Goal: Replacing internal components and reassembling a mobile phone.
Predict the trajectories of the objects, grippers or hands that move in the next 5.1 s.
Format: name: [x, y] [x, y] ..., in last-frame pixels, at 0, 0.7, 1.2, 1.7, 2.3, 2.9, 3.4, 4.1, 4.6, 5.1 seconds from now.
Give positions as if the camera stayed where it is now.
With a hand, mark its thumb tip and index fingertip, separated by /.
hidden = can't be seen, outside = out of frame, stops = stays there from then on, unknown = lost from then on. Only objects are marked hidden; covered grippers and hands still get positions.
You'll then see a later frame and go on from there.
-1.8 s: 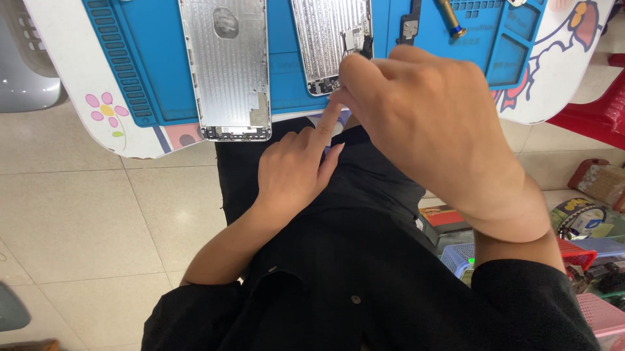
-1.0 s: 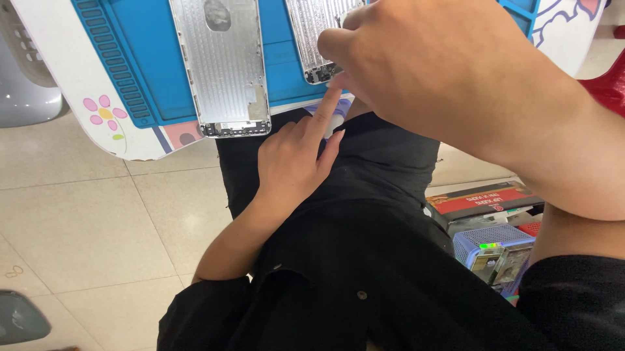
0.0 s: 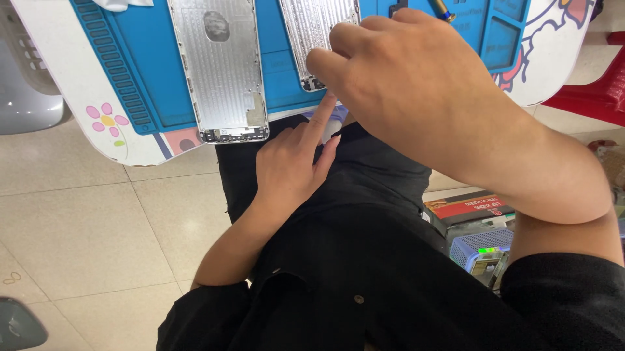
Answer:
gold precision screwdriver with black ring: hidden hidden [430, 51] [403, 79] [392, 87] [390, 88] [379, 82] hidden hidden hidden
left hand: [337, 139]/[330, 91] [340, 136]/[332, 84] [343, 131]/[339, 82] [345, 109]/[340, 79] [342, 106]/[341, 88] [342, 107]/[341, 90] [344, 106]/[341, 87] [341, 109]/[343, 88] stops
right hand: [350, 88]/[332, 69] [371, 94]/[339, 64] [417, 42]/[427, 36] [414, 82]/[402, 72] [394, 99]/[386, 80] [388, 98]/[383, 81] [360, 77]/[366, 75] [349, 85]/[371, 80] [341, 82]/[356, 59] [351, 87]/[334, 64]

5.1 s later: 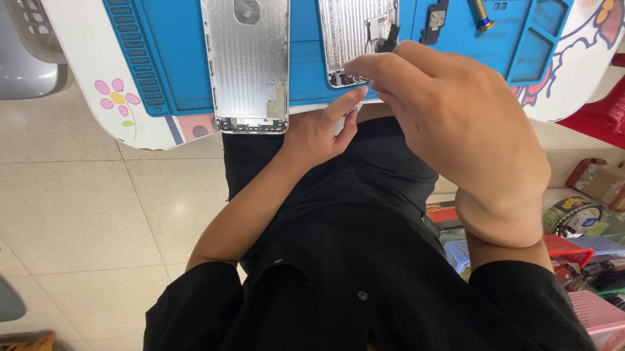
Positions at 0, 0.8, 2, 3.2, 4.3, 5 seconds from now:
gold precision screwdriver with black ring: hidden [512, 91] [530, 102] [527, 104] [545, 97] [446, 92]
left hand: [354, 111]/[364, 86] [353, 110]/[359, 90] [404, 122]/[434, 91] [458, 134]/[499, 76] [438, 142]/[466, 103] [367, 136]/[371, 88]
right hand: [374, 89]/[360, 63] [500, 104]/[537, 70] [513, 96]/[552, 79] [511, 92]/[550, 82] [537, 98]/[588, 89] [454, 92]/[454, 88]

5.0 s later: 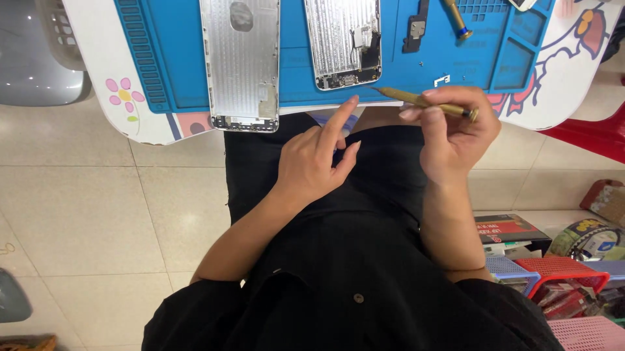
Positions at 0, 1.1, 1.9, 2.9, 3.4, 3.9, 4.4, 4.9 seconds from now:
gold precision screwdriver with black ring: [426, 102] [408, 91] [412, 92] [411, 92] [386, 90] [381, 92] [375, 94] [392, 85]
left hand: [355, 145]/[354, 99] [342, 135]/[333, 89] stops
right hand: [432, 102]/[434, 98] [409, 96]/[407, 80] [417, 98]/[412, 84] [412, 98]/[409, 84] [368, 95]/[380, 86] [348, 102]/[363, 95] [362, 96]/[358, 57] [366, 84]/[380, 52]

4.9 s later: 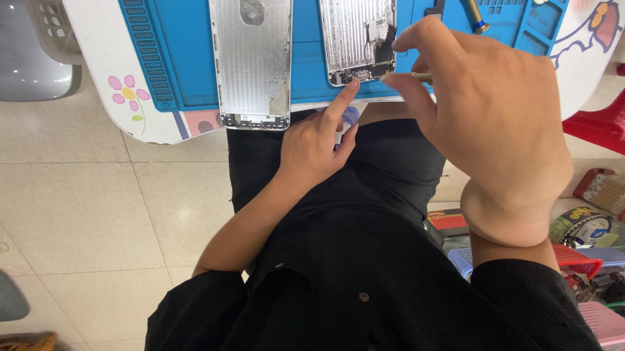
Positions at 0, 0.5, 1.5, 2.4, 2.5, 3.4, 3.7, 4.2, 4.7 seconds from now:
gold precision screwdriver with black ring: [420, 77] [424, 78] [472, 82] [541, 63] [543, 60] [549, 63] [556, 61] [547, 60] [519, 72]
left hand: [353, 128]/[350, 82] [354, 128]/[352, 84] [355, 129]/[352, 87] [466, 116]/[495, 55] [473, 111]/[499, 48] [501, 107]/[490, 41] [503, 105]/[499, 35] [472, 123]/[495, 69] [353, 131]/[350, 90]
right hand: [391, 76]/[411, 42] [397, 80]/[406, 52] [457, 90]/[479, 36] [532, 46]/[579, 34] [534, 45]/[583, 31] [541, 47]/[587, 34] [549, 44]/[597, 33] [560, 49]/[559, 53] [515, 73]/[531, 65]

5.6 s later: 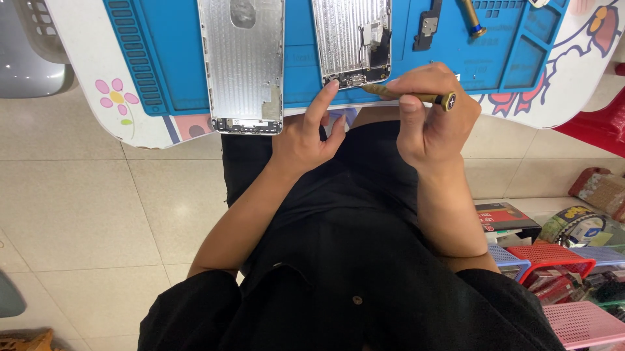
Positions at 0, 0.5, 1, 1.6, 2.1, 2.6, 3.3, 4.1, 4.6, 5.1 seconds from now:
gold precision screwdriver with black ring: [408, 96] [404, 93] [405, 96] [396, 100] hidden hidden hidden [417, 90] [415, 81] [409, 99]
right hand: [402, 93]/[403, 83] [399, 87]/[400, 85] [400, 90]/[400, 85] [374, 102]/[379, 90] [358, 102]/[365, 80] [367, 111]/[346, 81] [359, 118]/[317, 64] [399, 97]/[394, 39] [422, 82]/[448, 49] [413, 103]/[426, 93]

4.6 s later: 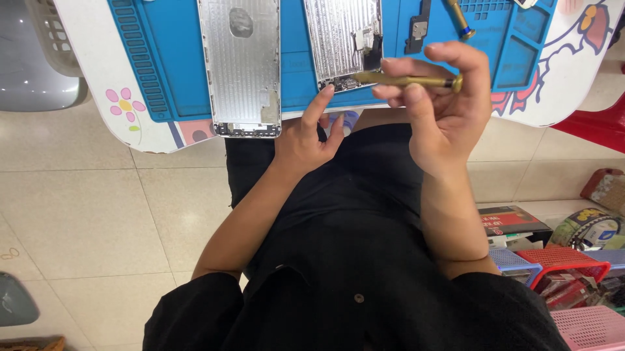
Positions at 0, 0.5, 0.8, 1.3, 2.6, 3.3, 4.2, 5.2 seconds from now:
gold precision screwdriver with black ring: [406, 81] [401, 99] [404, 100] [403, 101] [361, 87] hidden [415, 92] [388, 88]
right hand: [412, 82]/[436, 50] [405, 103]/[418, 92] [409, 104]/[422, 92] [409, 105]/[422, 94] [365, 89]/[371, 76] [359, 113]/[363, 101] [394, 95]/[409, 79] [380, 84]/[377, 82]

